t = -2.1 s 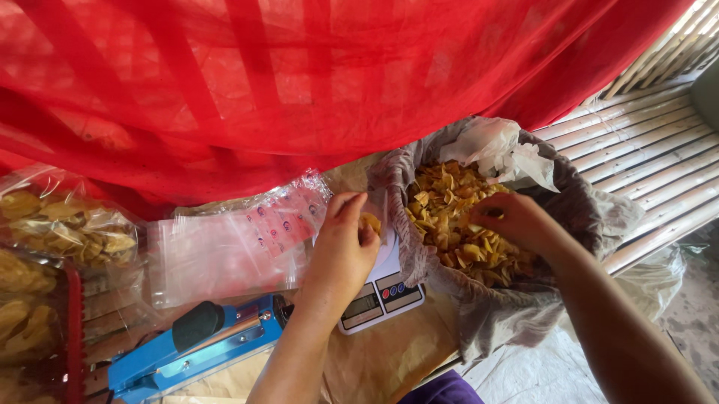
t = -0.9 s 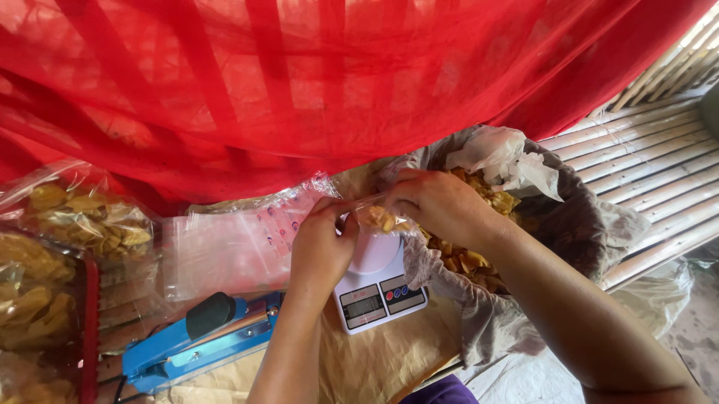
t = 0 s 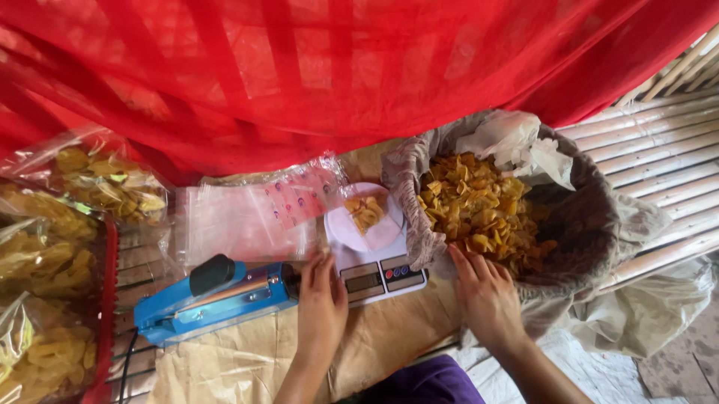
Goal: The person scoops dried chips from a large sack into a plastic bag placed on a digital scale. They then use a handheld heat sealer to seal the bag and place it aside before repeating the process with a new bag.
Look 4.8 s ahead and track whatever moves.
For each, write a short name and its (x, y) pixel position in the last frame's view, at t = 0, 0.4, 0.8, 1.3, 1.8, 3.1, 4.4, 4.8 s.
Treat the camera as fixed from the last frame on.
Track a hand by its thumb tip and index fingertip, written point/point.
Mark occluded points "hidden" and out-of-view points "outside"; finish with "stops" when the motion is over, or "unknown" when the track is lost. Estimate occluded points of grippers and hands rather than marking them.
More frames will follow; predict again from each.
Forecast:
small clear plastic bag of chips: (365, 212) (365, 212) (365, 212) (365, 212) (365, 212) (365, 212) (373, 220) (369, 226)
left hand: (341, 280)/(333, 255) (339, 268)/(326, 246) (335, 272)/(321, 245) (373, 270)/(367, 243) (322, 260)/(329, 245) (372, 285)/(383, 262) (359, 200)/(358, 193) (358, 212)/(362, 196)
right hand: (455, 276)/(453, 240) (461, 289)/(460, 260) (401, 271)/(407, 240) (448, 240)/(440, 222) (495, 213)/(503, 207) (411, 249)/(412, 240) (487, 195)/(497, 182) (486, 184)/(490, 178)

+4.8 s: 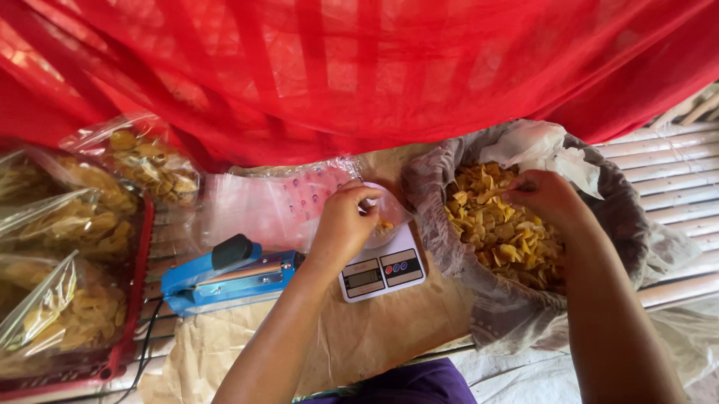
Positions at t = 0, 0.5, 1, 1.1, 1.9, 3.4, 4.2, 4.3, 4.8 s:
small clear plastic bag of chips: (384, 221) (376, 225) (379, 222) (379, 219) (376, 216) (374, 215) (372, 205) (368, 205) (356, 222)
pinch of yellow dried chips: (504, 193) (376, 203) hidden hidden hidden hidden hidden hidden hidden
left hand: (374, 209)/(380, 194) (369, 221)/(373, 197) (369, 214)/(370, 194) (371, 212)/(371, 191) (367, 214)/(368, 195) (361, 213)/(363, 193) (352, 208)/(354, 190) (351, 208)/(353, 191) (346, 261)/(358, 249)
right hand: (503, 195)/(508, 190) (385, 203)/(388, 191) (477, 172)/(479, 163) (477, 189)/(483, 173) (494, 188)/(495, 183) (498, 211)/(494, 201) (383, 197)/(378, 192) (384, 197)/(375, 190) (407, 240)/(392, 231)

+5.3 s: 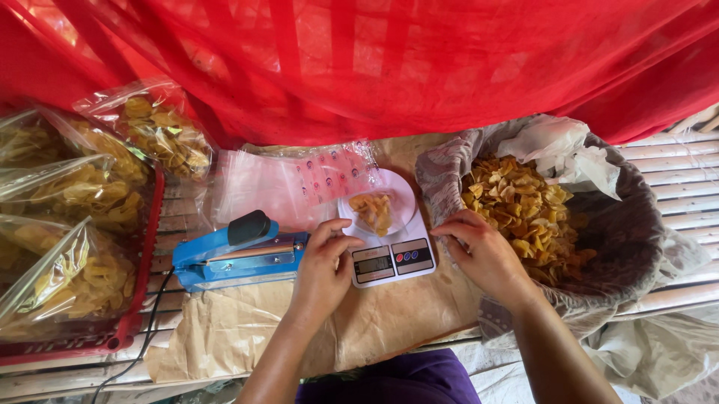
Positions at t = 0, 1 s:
small clear plastic bag of chips: (372, 212) (398, 229)
left hand: (347, 255)/(360, 244) (385, 243)/(378, 230)
right hand: (448, 243)/(435, 232) (418, 229)/(428, 221)

